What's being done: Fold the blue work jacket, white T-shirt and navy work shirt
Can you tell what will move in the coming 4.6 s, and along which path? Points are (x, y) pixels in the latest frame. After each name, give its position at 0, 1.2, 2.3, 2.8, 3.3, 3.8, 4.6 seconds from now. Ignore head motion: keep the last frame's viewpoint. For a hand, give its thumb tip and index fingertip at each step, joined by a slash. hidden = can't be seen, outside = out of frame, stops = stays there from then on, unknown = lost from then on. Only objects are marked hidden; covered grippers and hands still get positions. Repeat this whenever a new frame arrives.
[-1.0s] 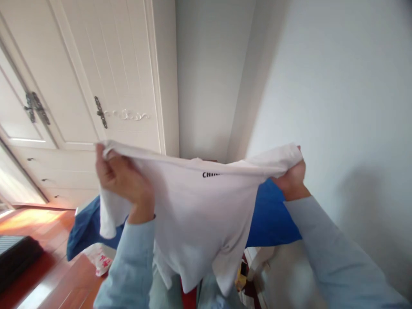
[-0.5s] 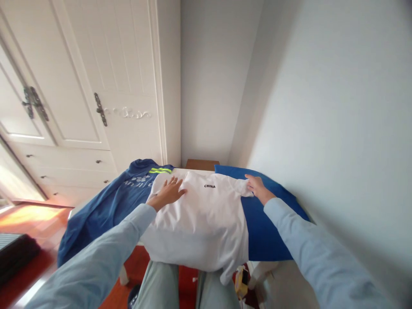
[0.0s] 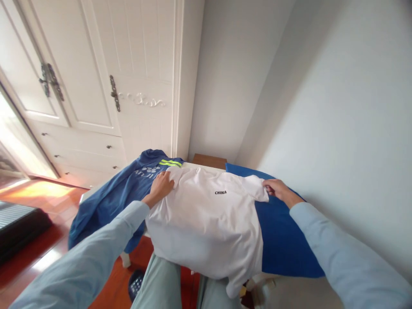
left hand: (172, 179)/(171, 174) (209, 193)/(207, 183) (177, 175)/(176, 170) (159, 170)/(154, 173) (158, 167)/(158, 165) (179, 188)/(179, 181) (193, 182)/(191, 175)
right hand: (260, 183)/(265, 184) (237, 176)/(239, 173) (229, 198)/(227, 191) (228, 198)/(225, 191) (228, 198)/(225, 191) (229, 198)/(226, 191) (220, 184)/(219, 184)

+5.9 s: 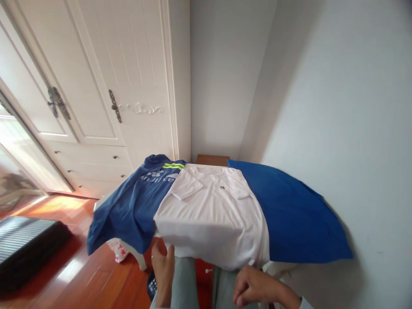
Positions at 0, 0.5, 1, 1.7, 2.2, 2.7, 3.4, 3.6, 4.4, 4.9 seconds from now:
white T-shirt: (209, 215) (209, 217) (211, 253) (215, 263) (214, 226) (214, 189) (211, 189) (211, 189) (208, 191) (207, 195)
right hand: (233, 306)/(235, 308) (245, 264)/(247, 263) (282, 294)/(273, 287) (327, 294)/(314, 285) (288, 189)/(285, 191) (244, 170)/(249, 170) (239, 185)/(235, 182) (238, 185)/(234, 183) (261, 196)/(262, 196) (247, 195)/(248, 195)

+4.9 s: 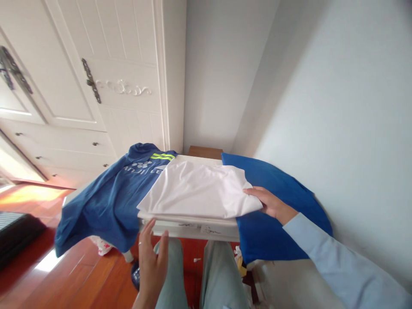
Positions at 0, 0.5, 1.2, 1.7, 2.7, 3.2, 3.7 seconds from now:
white T-shirt: (200, 190) (206, 204) (210, 208) (224, 216) (237, 190) (294, 152) (265, 202)
left hand: (168, 232)/(160, 220) (217, 224)/(220, 225) (181, 226)/(181, 225) (174, 224)/(171, 225) unknown
right hand: (242, 191)/(242, 190) (256, 200)/(248, 201) (241, 178)/(246, 172) (257, 185)/(264, 174) (271, 165)/(271, 161) (337, 143)/(342, 140) (297, 231)/(295, 234)

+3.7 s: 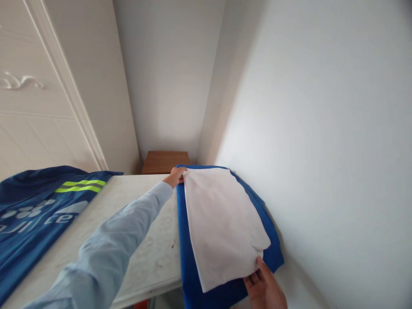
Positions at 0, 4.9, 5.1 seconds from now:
white T-shirt: (222, 225) (219, 244) (219, 244)
navy work shirt with reflective stripes: (39, 219) (83, 242) (100, 256)
left hand: (188, 169)/(185, 169) (95, 265)/(111, 247) (113, 301)/(123, 260)
right hand: (253, 257)/(252, 257) outside (95, 235)/(117, 214)

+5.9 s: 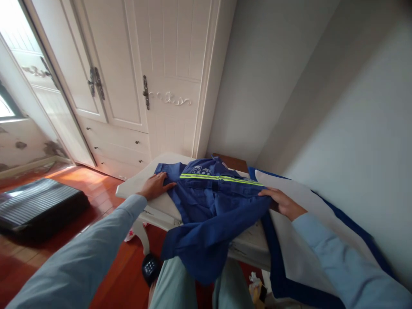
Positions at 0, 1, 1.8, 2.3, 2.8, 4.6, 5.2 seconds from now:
navy work shirt with reflective stripes: (209, 206) (197, 207) (195, 206) (200, 208) (198, 211) stops
left hand: (174, 183)/(169, 177) (162, 177)/(163, 171) (160, 171)/(156, 176) (159, 172)/(156, 175) (159, 173)/(157, 173) stops
right hand: (258, 194)/(259, 190) (247, 174)/(251, 175) (246, 189)/(245, 187) (268, 179)/(268, 176) (265, 191)/(275, 196) (215, 257)/(223, 253) (220, 271)/(220, 265)

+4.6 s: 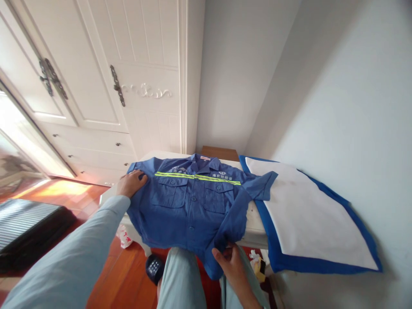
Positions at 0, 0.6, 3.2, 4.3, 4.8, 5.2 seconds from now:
left hand: (146, 175)/(144, 174) (146, 175)/(144, 173) (196, 172)/(188, 165) stops
right hand: (216, 248)/(223, 242) (221, 260)/(222, 254) (279, 274)/(265, 268) (256, 176)/(259, 176) (257, 178)/(259, 179) (261, 192)/(264, 185)

